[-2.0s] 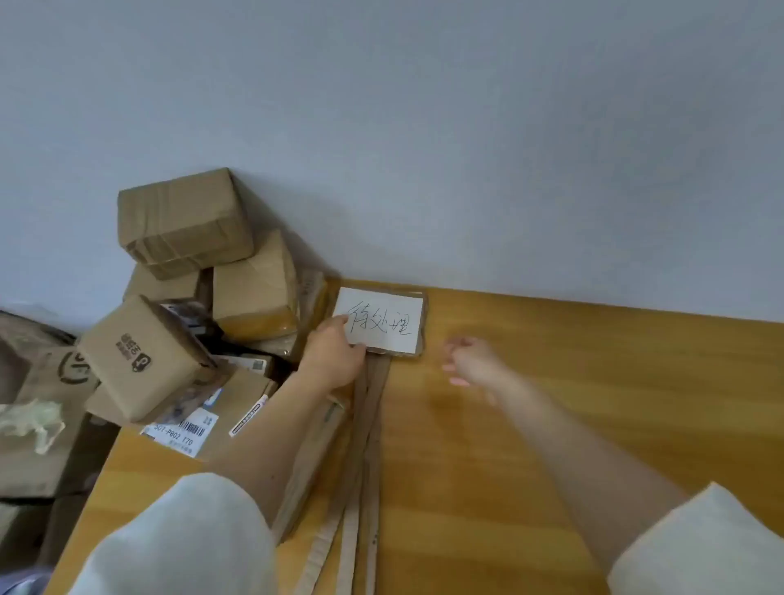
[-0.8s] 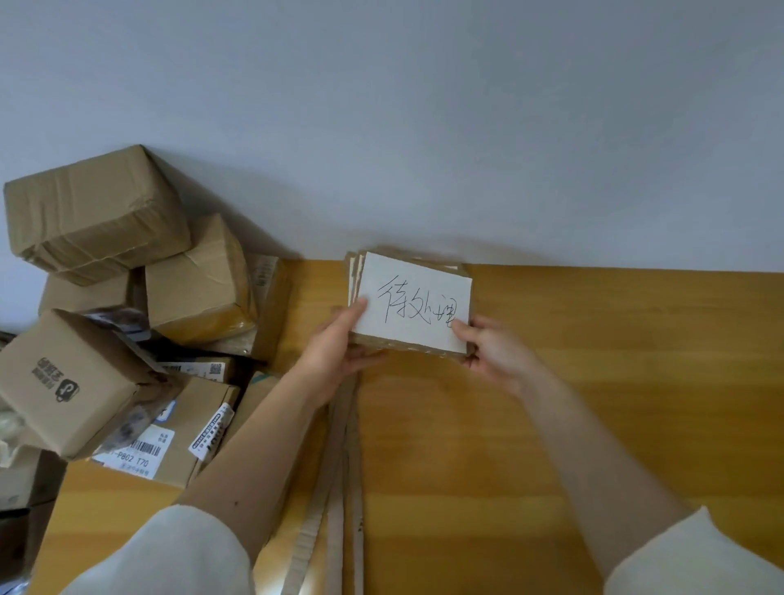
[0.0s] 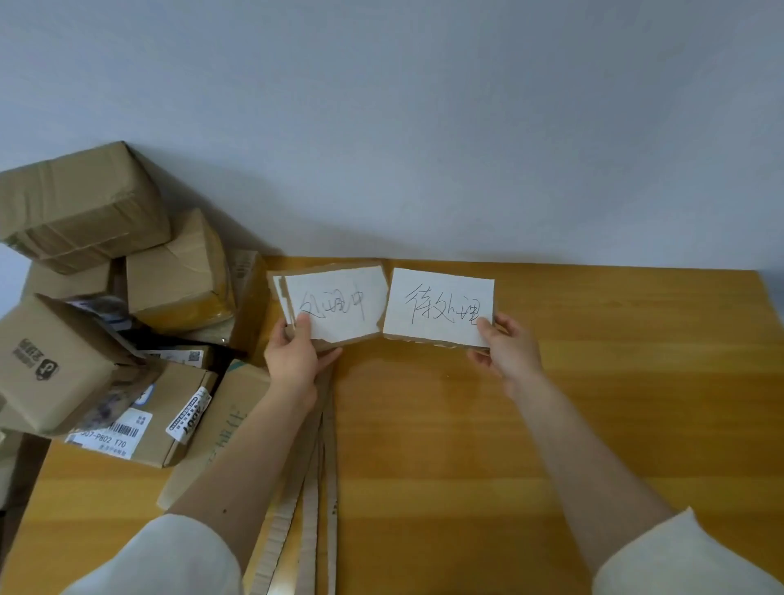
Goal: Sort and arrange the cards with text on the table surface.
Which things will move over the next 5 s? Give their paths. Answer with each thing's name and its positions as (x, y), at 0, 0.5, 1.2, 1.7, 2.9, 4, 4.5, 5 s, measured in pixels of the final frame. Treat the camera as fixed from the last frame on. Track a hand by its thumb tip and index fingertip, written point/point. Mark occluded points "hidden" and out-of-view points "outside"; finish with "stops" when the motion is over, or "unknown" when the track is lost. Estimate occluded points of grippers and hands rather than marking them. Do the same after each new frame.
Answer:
white card marked 待处理: (440, 308) (411, 295) (404, 303) hidden (376, 298) stops
white card marked 处理中: (336, 304) (297, 276) (319, 291) (400, 323) (532, 302) (537, 304) (582, 296) (582, 296)
white card marked 已完成: hidden hidden hidden hidden (461, 314) (497, 310) (580, 328) (670, 361)
left hand: (303, 317)/(294, 312) (259, 294)/(254, 290) (278, 309)/(284, 305) (338, 331)/(345, 331) (396, 327)/(386, 326) (426, 324)/(418, 324) (481, 331)/(456, 333) (516, 346)/(515, 347)
right hand: (479, 321)/(483, 313) (433, 307)/(450, 295) (427, 283)/(432, 297) (445, 333)/(456, 333) (540, 316)/(562, 308) (551, 296)/(561, 304) (558, 346)/(559, 343) (616, 374)/(624, 368)

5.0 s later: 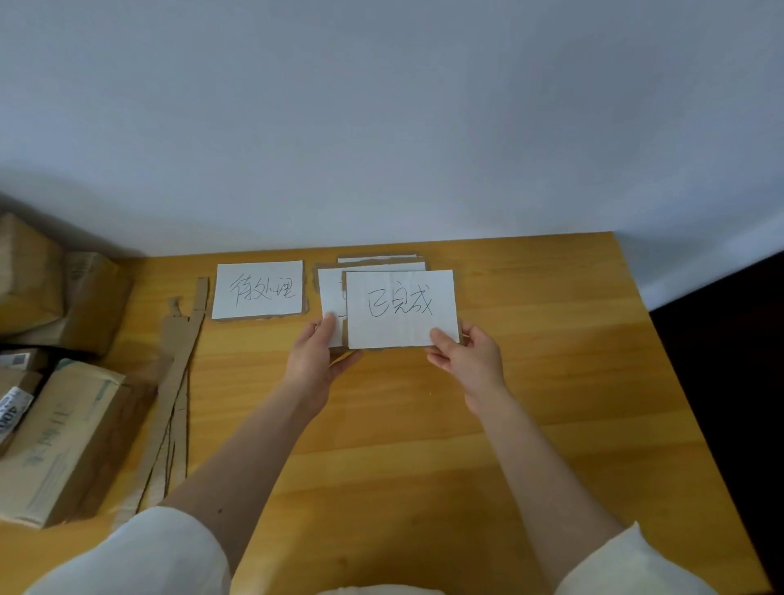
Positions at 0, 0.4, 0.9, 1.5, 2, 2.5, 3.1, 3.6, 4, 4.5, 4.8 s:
white card marked 已完成: (401, 308) (456, 313) (500, 282) (492, 277) (475, 272) stops
white card marked 异常件: (333, 298) (379, 306) (385, 291) (396, 282) (401, 279) (405, 276) (485, 281) (579, 262) stops
left hand: (332, 316)/(341, 318) (358, 320)/(363, 324) (352, 303)/(352, 306) (364, 295)/(369, 300) (368, 292)/(374, 295) (372, 291)/(374, 294) (451, 292)/(453, 294) (488, 290)/(481, 283) (480, 284)/(475, 276) (459, 292)/(458, 283) (443, 294)/(441, 285)
right hand: (433, 334)/(440, 327) (489, 331)/(496, 324) (531, 296)/(546, 280) (502, 286)/(536, 273) (486, 281)/(520, 273) (492, 258)/(515, 259) (518, 297)/(537, 276) (612, 278)/(630, 268) (594, 275)/(616, 259) (560, 279)/(578, 270) (555, 267)/(573, 260)

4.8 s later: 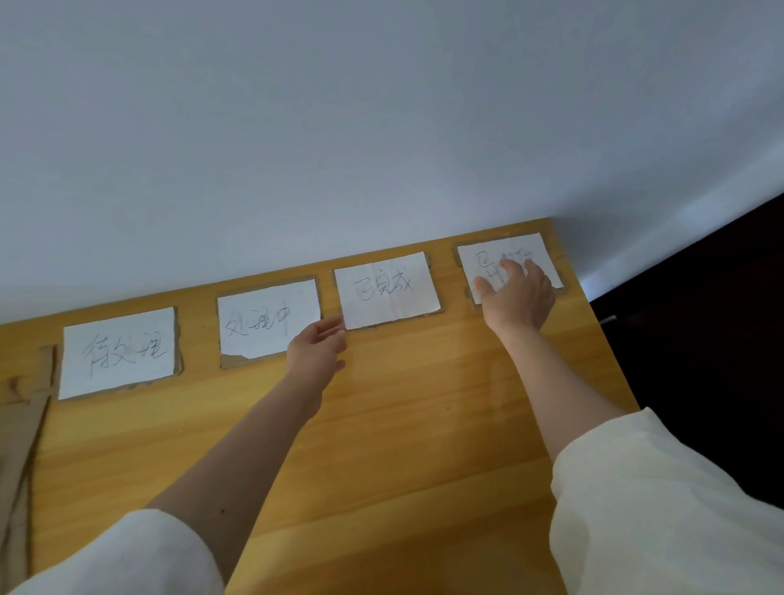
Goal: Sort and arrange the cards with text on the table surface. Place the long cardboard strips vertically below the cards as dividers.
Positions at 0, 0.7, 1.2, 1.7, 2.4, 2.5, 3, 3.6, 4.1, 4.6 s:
white card marked 处理中: (270, 320) (258, 319) (246, 320) stops
long cardboard strip: (20, 454) (20, 454) (20, 454) (20, 454) (20, 454) (51, 530) (46, 542) (143, 535) (195, 537) (201, 532)
left hand: (339, 333)/(340, 319) (174, 375)/(156, 350) (161, 384)/(132, 352) (8, 570)/outside outside outside outside outside outside outside
right hand: (480, 276)/(504, 263) (241, 347)/(249, 324) (226, 345)/(237, 322) (76, 485)/(97, 462) outside outside outside outside outside outside/(192, 584)

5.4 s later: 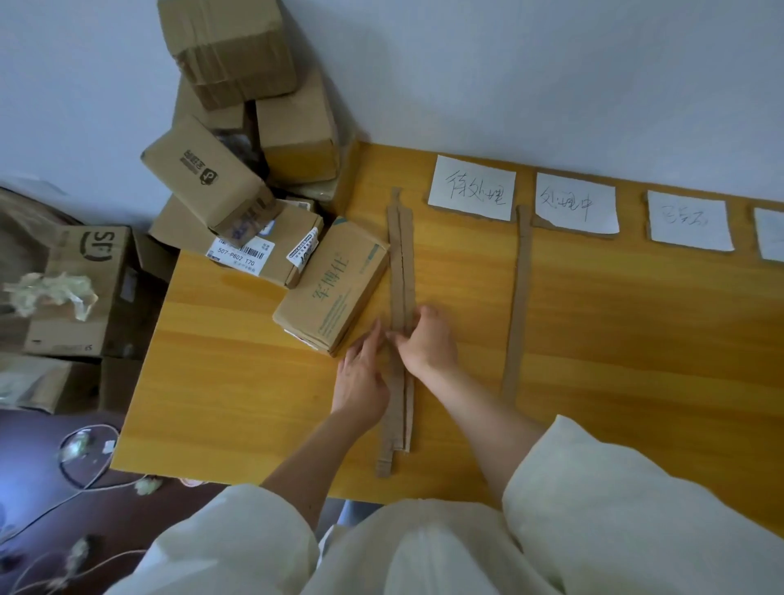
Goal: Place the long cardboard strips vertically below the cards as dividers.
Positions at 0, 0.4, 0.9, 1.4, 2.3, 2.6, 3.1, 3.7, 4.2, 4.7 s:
shorter cardboard strip: (403, 326) (401, 329) (418, 332) (473, 330) (670, 377) (662, 370) (648, 362) (639, 358) stops
left hand: (372, 375)/(374, 314) (383, 370)/(380, 326) (385, 369)/(380, 324) (393, 364)/(385, 321) (497, 393)/(493, 354) (500, 395)/(493, 354) (500, 398)/(494, 354) (497, 398)/(491, 355) (407, 381)/(408, 348) (372, 385)/(374, 345)
right hand: (389, 329)/(417, 310) (404, 337)/(418, 324) (418, 333)/(427, 325) (463, 327)/(463, 320) (648, 373)/(644, 367) (649, 369)/(645, 363) (640, 366)/(640, 359) (634, 365)/(644, 356) (485, 339)/(489, 333) (395, 342)/(412, 339)

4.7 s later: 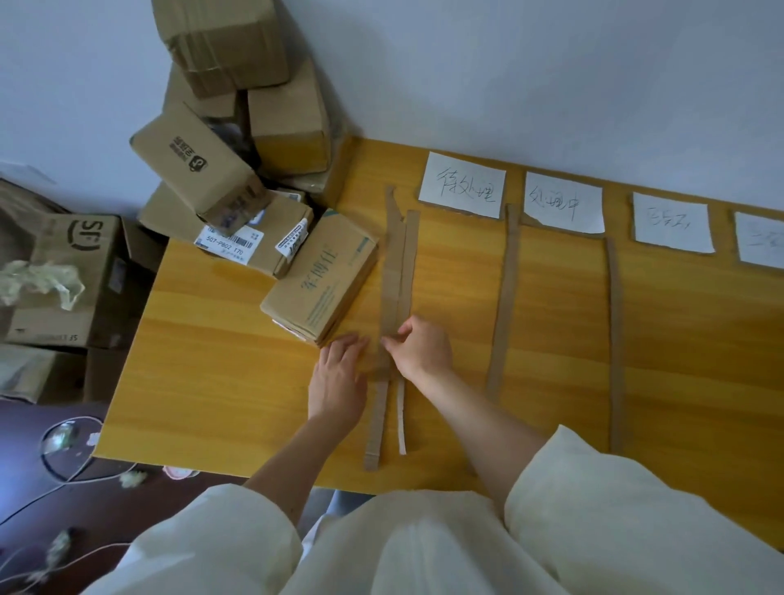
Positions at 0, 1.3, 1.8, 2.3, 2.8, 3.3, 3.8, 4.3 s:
notched cardboard strip with pointed tip: (387, 329) (419, 317) (475, 316) (609, 340) (776, 393) (774, 400) (748, 393) (747, 393)
left hand: (359, 377)/(362, 337) (397, 366)/(402, 322) (400, 376)/(401, 326) (474, 369)/(479, 328) (609, 414)/(610, 372) (670, 440)/(677, 398) (671, 445)/(685, 403) (671, 446)/(687, 406)
right hand: (383, 335)/(401, 332) (418, 307)/(419, 300) (476, 312)/(476, 298) (608, 339)/(609, 326) (771, 388)/(768, 380) (766, 392)/(764, 389) (760, 390)/(758, 384) (742, 402)/(744, 383)

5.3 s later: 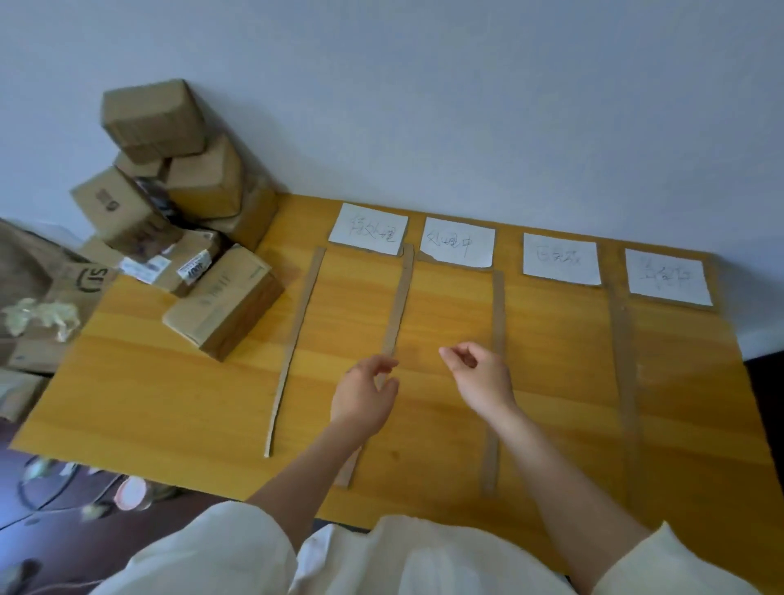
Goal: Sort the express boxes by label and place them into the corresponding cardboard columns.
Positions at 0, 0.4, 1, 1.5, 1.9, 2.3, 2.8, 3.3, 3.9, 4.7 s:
express box with green print and red tape: (223, 302) (223, 302) (240, 299) (252, 312) (281, 292) (284, 287) (283, 287) (295, 309) (289, 368) (332, 328)
left hand: (396, 375)/(397, 361) (240, 337)/(235, 318) (216, 348)/(167, 309) (203, 367)/(178, 309) (205, 360)/(180, 306) (213, 311)/(230, 312) (209, 273)/(242, 265) (229, 297)/(255, 284) (253, 318)/(285, 296) (270, 286)/(281, 276)
right hand: (444, 346)/(445, 359) (299, 317)/(307, 322) (232, 319)/(255, 317) (183, 281)/(259, 312) (255, 275)/(270, 295) (259, 279)/(252, 282) (277, 270)/(269, 284) (280, 273)/(323, 285) (259, 360)/(312, 322) (320, 308)/(310, 329)

